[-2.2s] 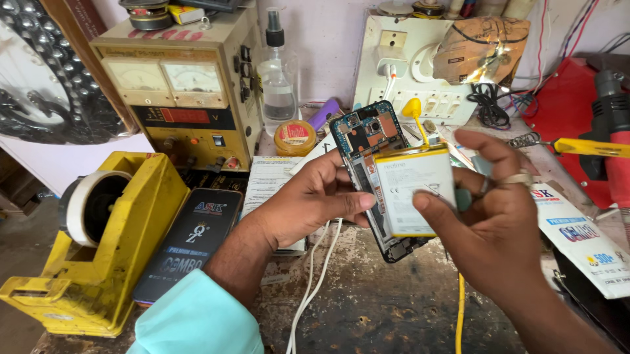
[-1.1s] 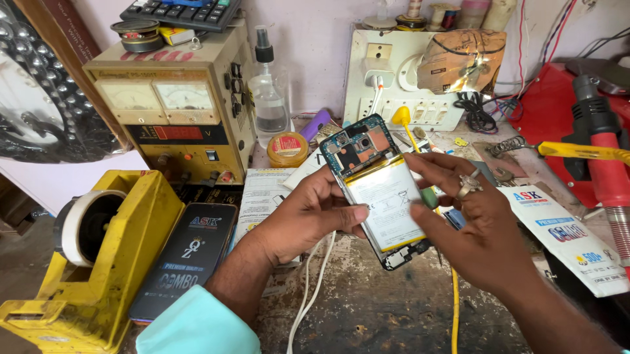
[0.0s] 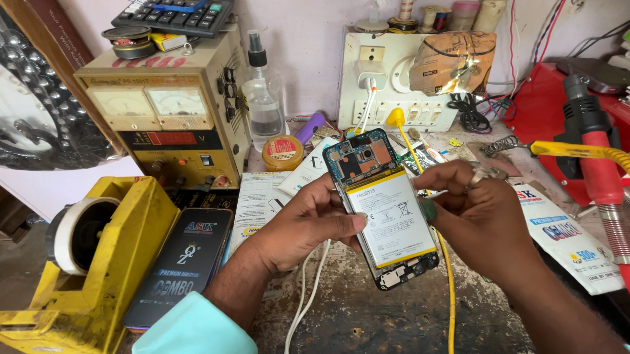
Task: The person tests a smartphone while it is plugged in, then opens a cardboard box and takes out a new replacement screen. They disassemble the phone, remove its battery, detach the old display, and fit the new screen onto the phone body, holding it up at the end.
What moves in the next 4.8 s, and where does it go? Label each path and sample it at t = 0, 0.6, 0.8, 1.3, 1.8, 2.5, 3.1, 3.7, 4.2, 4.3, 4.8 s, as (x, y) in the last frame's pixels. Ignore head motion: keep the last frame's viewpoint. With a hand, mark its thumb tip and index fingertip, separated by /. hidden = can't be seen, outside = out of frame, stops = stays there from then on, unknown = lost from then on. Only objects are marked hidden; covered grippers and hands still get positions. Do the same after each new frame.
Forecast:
black smartphone with open back: (381, 208) (381, 207) (376, 206) (371, 208) (375, 207) (365, 226) (378, 233) (392, 227) (385, 235) stops
silver phone battery with yellow edges: (390, 217) (389, 217) (383, 215) (377, 219) (380, 218) (371, 239) (383, 247) (389, 247) (395, 247) (399, 245) (391, 245)
left hand: (360, 219)/(371, 191) (361, 218)/(371, 190) (357, 216)/(367, 186) (372, 201)/(373, 176) (365, 190)/(373, 173) (293, 177)/(385, 160) (329, 178)/(393, 171) (376, 200)/(374, 156) (368, 211)/(386, 163) (374, 211)/(387, 162) (359, 208)/(376, 165)
right hand: (420, 209)/(415, 192) (426, 208)/(413, 194) (419, 218)/(408, 191) (395, 217)/(400, 167) (395, 221)/(402, 163) (393, 213)/(393, 188) (388, 218)/(382, 201) (373, 249)/(387, 190) (384, 265)/(390, 196) (380, 276)/(392, 195) (404, 222)/(391, 189)

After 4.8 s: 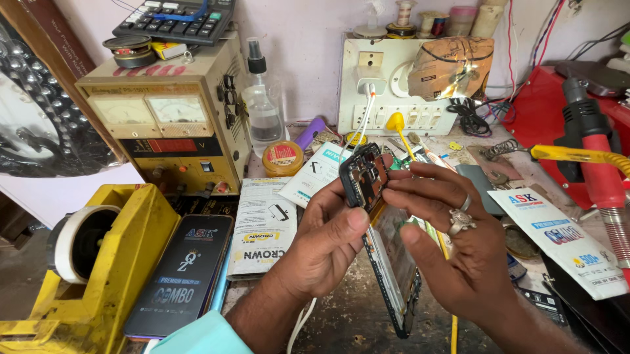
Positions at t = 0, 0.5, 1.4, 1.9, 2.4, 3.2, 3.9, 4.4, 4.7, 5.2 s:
black smartphone with open back: (384, 237) (385, 236) (385, 241) (390, 241) (381, 236) (390, 242) (364, 220) (357, 219) (359, 210) (373, 209)
left hand: (358, 214)/(375, 170) (365, 217)/(383, 172) (358, 220)/(382, 172) (377, 229)/(391, 171) (358, 209)/(376, 171) (370, 216)/(388, 176) (370, 187)/(348, 161) (364, 179)/(340, 164) (365, 181)/(334, 158) (379, 203)/(353, 151)
right hand: (404, 228)/(391, 194) (408, 220)/(388, 198) (406, 215)/(408, 197) (404, 211)/(400, 195) (408, 208)/(392, 188) (414, 211)/(395, 202) (382, 248)/(383, 219) (376, 252)/(377, 215) (380, 240)/(383, 204) (408, 216)/(403, 200)

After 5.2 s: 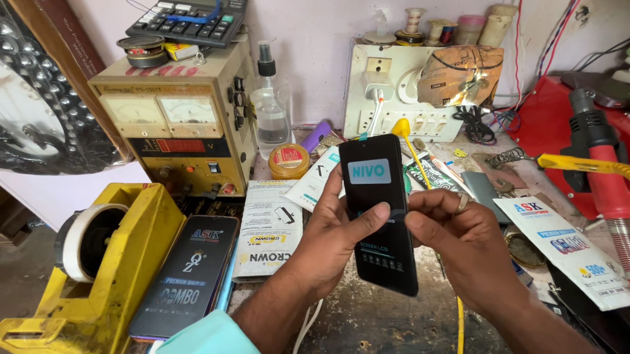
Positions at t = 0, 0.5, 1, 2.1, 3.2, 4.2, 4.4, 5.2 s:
black smartphone with open back: (378, 214) (381, 227) (383, 229) (383, 229) (383, 229) (383, 229) (382, 229) (356, 197)
left hand: (385, 208)/(360, 156) (387, 220)/(374, 169) (387, 221)/(372, 169) (391, 221)/(375, 168) (390, 221)/(376, 169) (390, 221)/(376, 170) (390, 221)/(375, 169) (359, 187)/(353, 168)
right hand: (413, 222)/(408, 206) (422, 223)/(417, 216) (422, 225)/(417, 218) (420, 225)/(417, 220) (422, 224)/(419, 219) (421, 223)/(417, 219) (420, 223)/(417, 219) (372, 254)/(366, 214)

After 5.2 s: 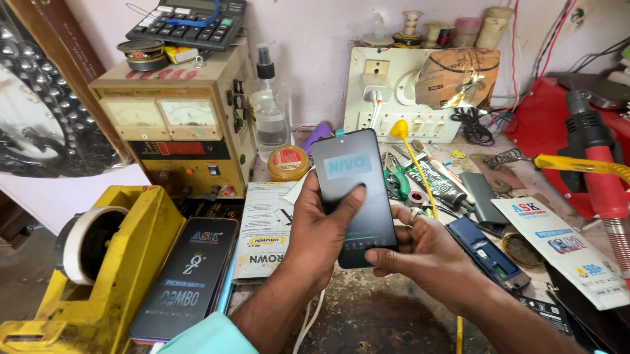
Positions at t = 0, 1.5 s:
left hand: (357, 188)/(351, 169) (293, 180)/(391, 194)
right hand: (371, 255)/(365, 215) (380, 296)/(372, 257)

